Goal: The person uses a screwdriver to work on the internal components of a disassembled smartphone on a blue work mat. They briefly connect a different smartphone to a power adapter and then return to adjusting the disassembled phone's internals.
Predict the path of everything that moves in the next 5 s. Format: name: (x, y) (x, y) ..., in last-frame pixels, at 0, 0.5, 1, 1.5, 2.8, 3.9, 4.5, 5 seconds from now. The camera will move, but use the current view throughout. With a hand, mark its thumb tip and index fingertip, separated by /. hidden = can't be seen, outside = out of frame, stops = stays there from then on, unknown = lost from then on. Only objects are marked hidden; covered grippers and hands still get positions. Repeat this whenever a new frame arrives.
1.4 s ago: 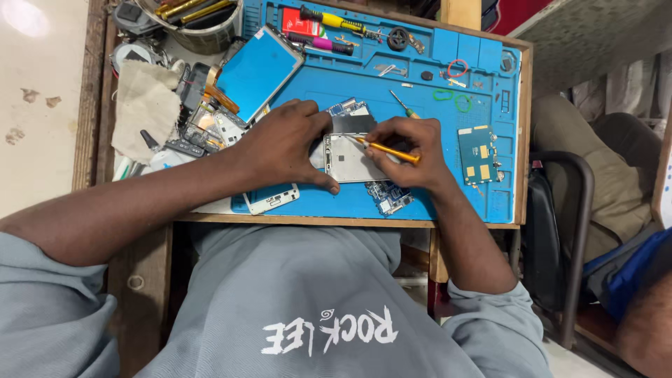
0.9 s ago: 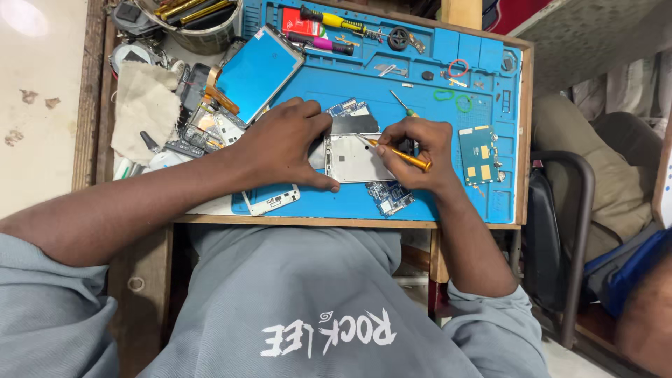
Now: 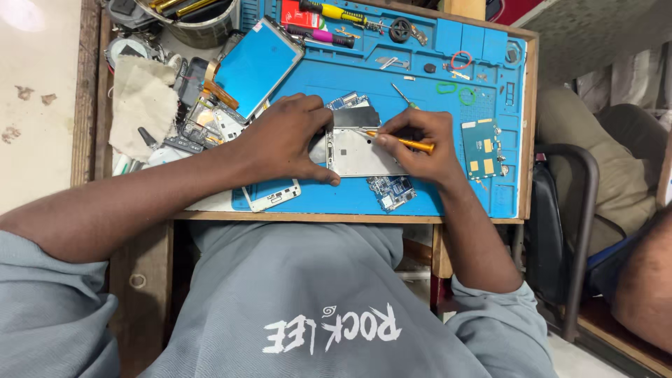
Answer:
gold-handled precision screwdriver: (399, 141) (389, 140) (380, 138) (388, 137) (385, 134) (387, 133) (380, 136) (388, 145)
right hand: (380, 139)/(384, 134) (370, 138)/(371, 133) (362, 139)/(366, 131) (366, 136)/(368, 131) (366, 136)/(366, 129) (367, 136)/(367, 129) (360, 137)/(365, 129) (364, 141)/(367, 130)

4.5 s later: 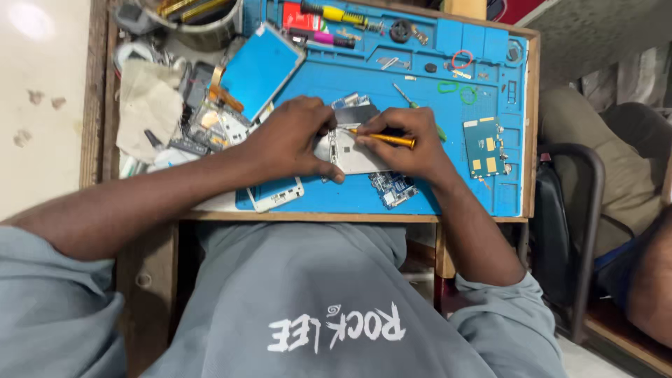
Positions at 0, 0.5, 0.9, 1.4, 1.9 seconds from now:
gold-handled precision screwdriver: (382, 138) (390, 147) (395, 146) (388, 150) (366, 169)
right hand: (362, 139)/(367, 130) (366, 143)/(370, 131) (371, 139)/(374, 133) (360, 142)/(366, 135) (346, 146)/(356, 146)

